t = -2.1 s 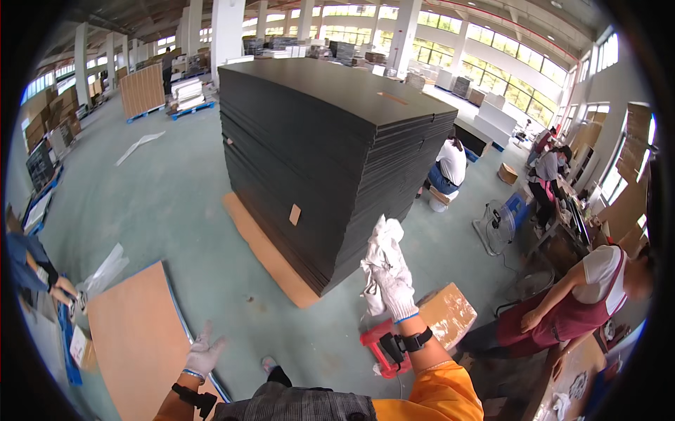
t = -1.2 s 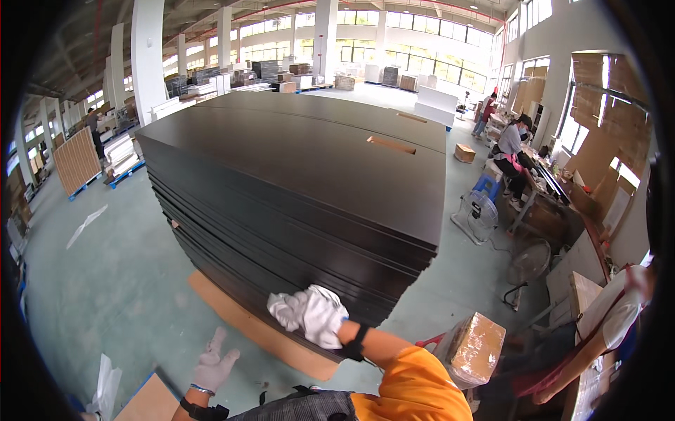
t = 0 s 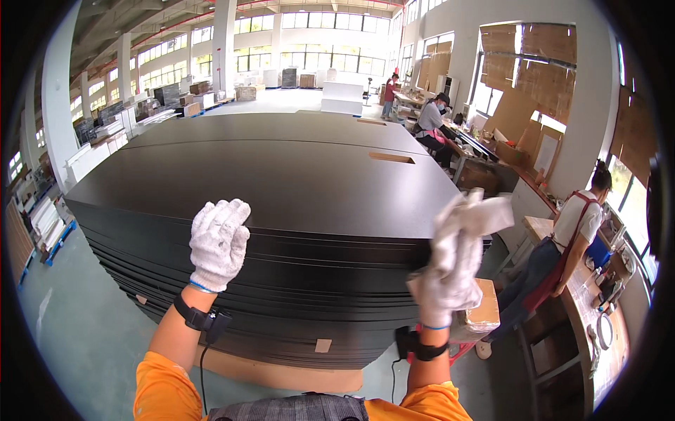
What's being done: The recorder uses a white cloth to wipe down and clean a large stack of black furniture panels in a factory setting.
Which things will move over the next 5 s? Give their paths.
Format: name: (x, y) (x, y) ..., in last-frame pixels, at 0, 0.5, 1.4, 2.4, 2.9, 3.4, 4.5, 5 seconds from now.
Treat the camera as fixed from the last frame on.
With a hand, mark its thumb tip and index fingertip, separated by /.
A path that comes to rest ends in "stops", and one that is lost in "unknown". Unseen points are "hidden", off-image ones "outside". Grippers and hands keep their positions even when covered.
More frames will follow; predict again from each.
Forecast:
white cloth: (462, 242) (305, 257) (452, 287) (399, 289) (489, 252) (474, 258) (480, 300) (477, 312)
black panel with slot cutout: (269, 179) (269, 179) (269, 179) (269, 179) (269, 179) (269, 179) (342, 174) (334, 136)
left hand: (247, 228)/(246, 208) (246, 221)/(244, 200) (237, 219)/(237, 200) (385, 255)/(389, 224) (407, 196)/(383, 176) (407, 180)/(384, 157) (411, 238)/(439, 203) (426, 179)/(443, 153)
right hand: (431, 256)/(446, 236) (292, 281)/(277, 258) (402, 297)/(421, 285) (394, 315)/(393, 293) (483, 256)/(475, 226) (481, 284)/(474, 233) (473, 292)/(462, 277) (478, 306)/(465, 292)

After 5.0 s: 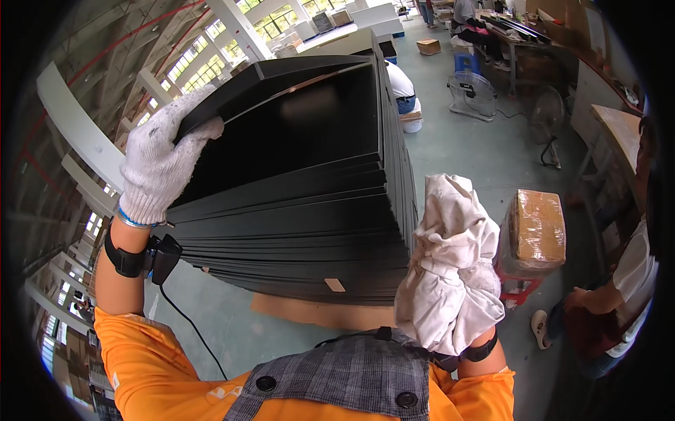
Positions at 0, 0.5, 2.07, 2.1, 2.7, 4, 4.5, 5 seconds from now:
white cloth: (449, 265) (434, 248) (232, 212) (233, 211) (178, 239) (225, 266) (198, 270) (216, 271)
black panel with slot cutout: (227, 100) (260, 135) (164, 187) stops
left hand: (203, 129)/(210, 90) (277, 193)/(286, 145) (184, 387)/(178, 380) (184, 386)/(178, 380) (159, 337)/(156, 333) (162, 297)/(164, 293) (161, 293)/(164, 290) (152, 294)/(154, 293)
right hand: (444, 257)/(435, 230) (416, 271)/(434, 227) (242, 230)/(221, 216) (245, 226)/(223, 210) (167, 243)/(160, 238) (223, 259)/(226, 250) (197, 281)/(189, 268) (218, 261)/(222, 265)

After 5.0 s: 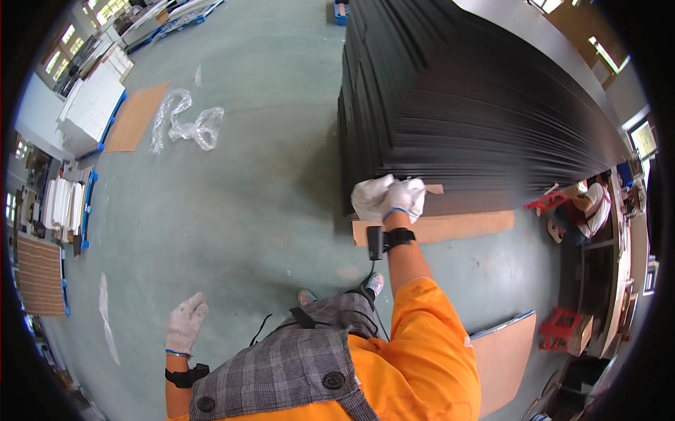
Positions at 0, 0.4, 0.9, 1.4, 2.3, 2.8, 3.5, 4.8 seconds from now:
white cloth: (380, 198) (355, 158) (443, 74) (365, 86) outside (370, 26) (343, 79) (365, 64)
left hand: (205, 306)/(200, 297) (206, 272)/(204, 263) (199, 153)/(201, 149) (196, 104)/(198, 104) unknown
right hand: (397, 178)/(401, 185) (366, 176)/(371, 140) (414, 81)/(428, 65) (365, 77)/(372, 72) outside (361, 31)/(374, 23) (354, 79)/(356, 87) (376, 55)/(380, 61)

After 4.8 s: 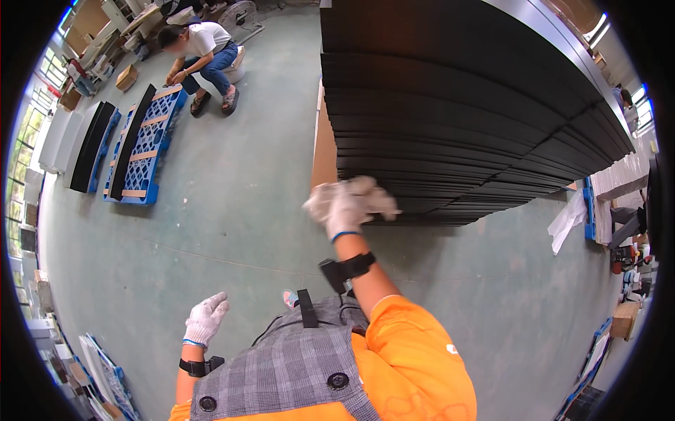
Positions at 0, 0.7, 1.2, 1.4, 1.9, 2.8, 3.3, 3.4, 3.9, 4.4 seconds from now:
white cloth: (353, 200) (460, 201) (414, 214) (411, 211) (292, 219) (379, 60) outside outside (401, 22) (366, 35)
left hand: (225, 305)/(220, 296) (224, 296)/(219, 288) (244, 287)/(238, 278) (245, 297)/(238, 291) (214, 282)/(212, 277) (183, 176)/(186, 173) (202, 106)/(204, 107) (211, 95)/(214, 95) (228, 57)/(233, 59) (240, 52)/(246, 54)
right hand: (341, 181)/(346, 177) (476, 189)/(477, 189) (435, 208)/(442, 202) (394, 209)/(423, 198) (300, 190)/(294, 179) (361, 81)/(378, 51) outside outside (413, 15)/outside outside

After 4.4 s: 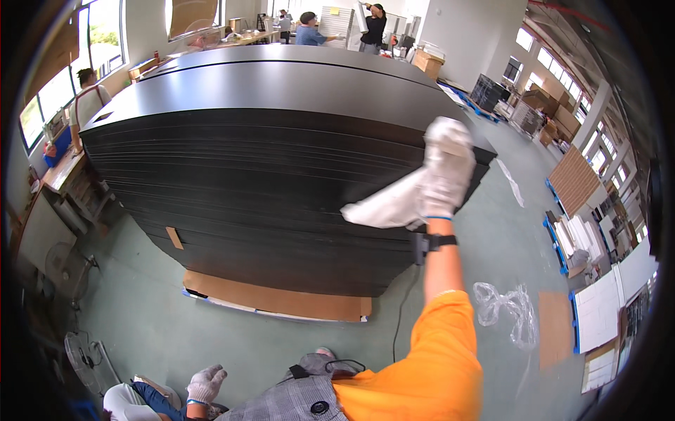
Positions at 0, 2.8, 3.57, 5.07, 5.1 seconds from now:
white cloth: (422, 184) (270, 179) (310, 221) (184, 156) (180, 154)
left hand: (224, 374)/(219, 369) (175, 273)/(176, 269) (171, 282)/(172, 278) (125, 261)/(129, 260) (124, 261)/(128, 260)
right hand: (432, 150)/(447, 133) (267, 178)/(280, 160) (318, 212)/(327, 206) (181, 161)/(183, 144) (166, 162)/(172, 142)

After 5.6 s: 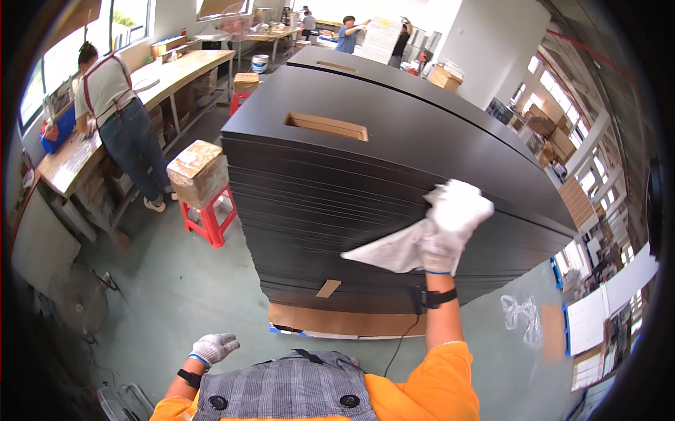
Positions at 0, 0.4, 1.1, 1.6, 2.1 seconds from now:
white cloth: (438, 226) (263, 187) (377, 228) (328, 258) (273, 235)
left hand: (239, 344)/(233, 338) (235, 349)/(229, 344) (242, 357)/(237, 352) (249, 369)/(243, 364) (256, 371)/(253, 369)
right hand: (423, 213)/(440, 192) (248, 177)/(233, 152) (364, 222)/(377, 204) (313, 260)/(302, 240) (284, 232)/(264, 220)

